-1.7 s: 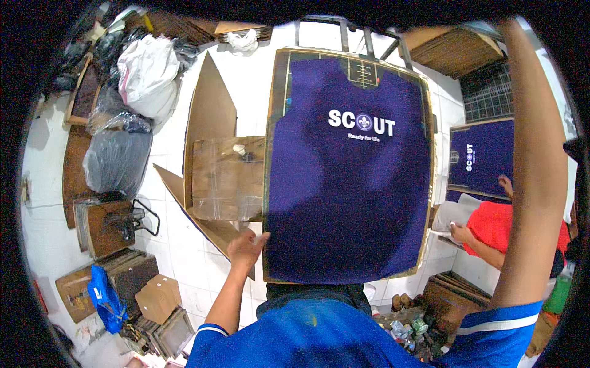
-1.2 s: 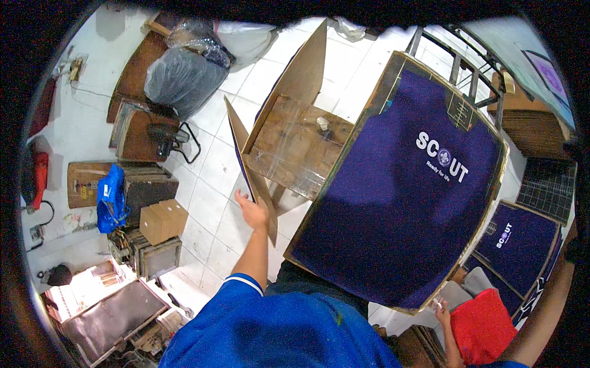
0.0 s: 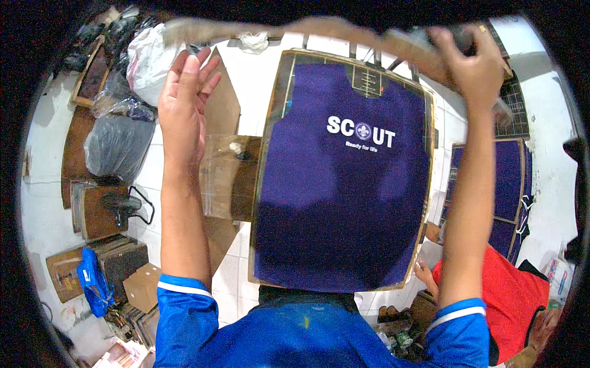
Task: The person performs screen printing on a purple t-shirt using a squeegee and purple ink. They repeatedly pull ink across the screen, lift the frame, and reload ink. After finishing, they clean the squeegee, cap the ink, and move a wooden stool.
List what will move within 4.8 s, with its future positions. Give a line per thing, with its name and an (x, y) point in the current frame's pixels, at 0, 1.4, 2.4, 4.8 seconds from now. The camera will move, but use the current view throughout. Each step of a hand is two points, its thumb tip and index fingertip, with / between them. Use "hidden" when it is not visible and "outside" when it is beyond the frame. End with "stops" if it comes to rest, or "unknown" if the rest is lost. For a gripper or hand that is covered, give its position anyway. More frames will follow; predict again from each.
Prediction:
screen printing frame: (332, 32) (325, 114) hidden hidden
small squeegee: (450, 39) (363, 112) hidden hidden
board with purple SCOUT shirt: (218, 237) (218, 237) (218, 237) (339, 184)
left hand: (189, 68)/(195, 57) (241, 146)/(239, 155) (218, 111)/(207, 94) (258, 274)/(236, 267)
right hand: (443, 37)/(466, 38) (374, 118)/(370, 107) (445, 180)/(459, 173) unknown

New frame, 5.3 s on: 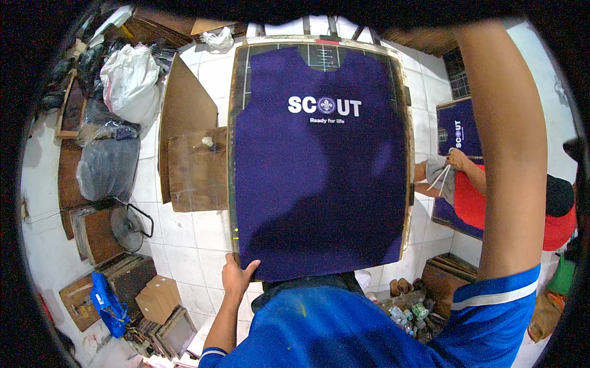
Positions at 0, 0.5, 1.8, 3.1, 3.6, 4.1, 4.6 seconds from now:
screen printing frame: hidden hidden (289, 89) hidden hidden outside hidden
board with purple SCOUT shirt: (321, 161) (319, 158) (314, 143) stops
board with purple SCOUT shirt: (186, 118) (186, 118) (186, 118) (186, 118) (183, 118) (174, 116) (259, 171)
left hand: (258, 263)/(237, 259) (260, 257)/(237, 256) (221, 136)/(221, 149) (182, 66)/(189, 60) (155, 151)/(167, 143) (155, 153)/(158, 144) (252, 282)/(255, 272)

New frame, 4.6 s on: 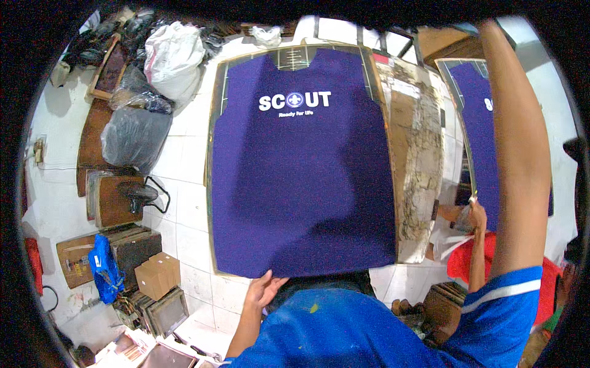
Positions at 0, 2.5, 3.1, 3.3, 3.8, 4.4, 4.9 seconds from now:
screen printing frame: hidden hidden (433, 7) (341, 17) (338, 87) (336, 95) (336, 95)
small squeegee: hidden hidden hidden (441, 20) (375, 112) (407, 103) (379, 114)
board with purple SCOUT shirt: (300, 161) (358, 158) (354, 149) stops
left hand: (269, 269)/(273, 261) (285, 236)/(261, 226) (281, 207)/(259, 202) (252, 95)/(245, 87) (260, 120)/(262, 127) (266, 123)/(266, 135) (266, 123)/(267, 131)

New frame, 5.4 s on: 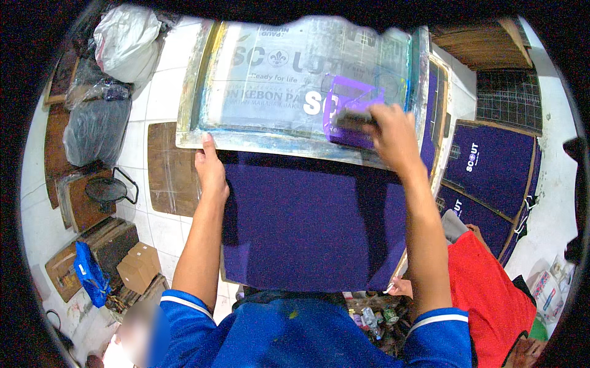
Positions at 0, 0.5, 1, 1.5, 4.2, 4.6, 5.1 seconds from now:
screen printing frame: (302, 85) (302, 85) (301, 88) (302, 89) outside (332, 78) (330, 75)
small squeegee: (356, 120) (354, 112) (355, 75) (362, 91) outside (348, 142) (353, 158)
left hand: (205, 135)/(212, 137) (205, 136)/(213, 141) (205, 135)/(213, 139) (206, 135)/(214, 140) (96, 24)/(174, 1) (218, 124)/(235, 130) (226, 134)/(239, 129)
right hand: (369, 124)/(371, 111) (372, 121)/(366, 107) (368, 80)/(360, 68) (383, 99)/(372, 86) outside/(485, 2) (360, 147)/(357, 138) (434, 184)/(446, 182)

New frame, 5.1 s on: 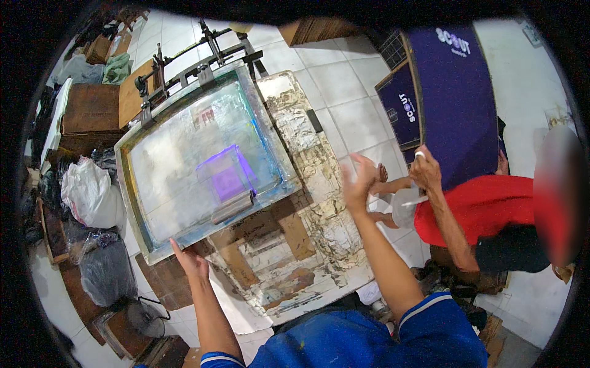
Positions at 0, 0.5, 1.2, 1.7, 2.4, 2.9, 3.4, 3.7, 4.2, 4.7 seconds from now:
screen printing frame: (205, 158) (207, 158) (198, 168) (199, 163) (196, 171) (208, 159) stops
black prop with blue cord: hidden hidden (442, 253) (449, 243) (216, 235) (222, 244) (224, 254) (226, 249) (230, 239) (230, 239)
left hand: (171, 239)/(180, 230) (171, 240)/(181, 231) (177, 228)/(189, 224) (187, 224)/(196, 223) (180, 234)/(189, 228) (233, 247)/(210, 256) (230, 255)/(207, 267) (240, 258)/(211, 270) (243, 242)/(219, 257) (245, 236)/(221, 252)
right hand: (341, 169)/(352, 158) (343, 200)/(339, 210) (459, 248)/(450, 252) (434, 256)/(449, 246) (219, 234)/(229, 226) (363, 183)/(364, 180) (311, 195)/(311, 189) (300, 215)/(296, 208) (327, 194)/(328, 193) (357, 168)/(347, 157)

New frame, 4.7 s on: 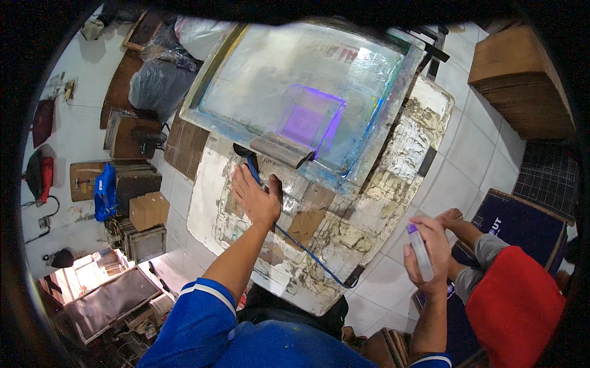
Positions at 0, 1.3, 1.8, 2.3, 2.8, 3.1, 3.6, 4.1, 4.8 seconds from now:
small spray bottle with purple top: (420, 252) (431, 249) (360, 208) hidden hidden hidden hidden hidden hidden
white ink cup with green spatula: (366, 173) (366, 173) (366, 173) (366, 173) (366, 173) (379, 187) (397, 209) (424, 257) (308, 243)
left hand: (273, 175)/(242, 166) (271, 176)/(239, 166) (257, 174)/(228, 162) (244, 179)/(224, 161) (242, 190)/(214, 171) (238, 202)/(213, 184) (255, 181)/(229, 167) (257, 178)/(242, 164) (300, 283)/(280, 265)
right hand: (408, 246)/(414, 228) (422, 244)/(431, 232) (361, 216)/(358, 204) (332, 199)/(332, 191) (351, 192)/(355, 191) (363, 167)/(350, 174) (408, 205)/(396, 204) (449, 254)/(425, 240) (322, 232)/(301, 251)

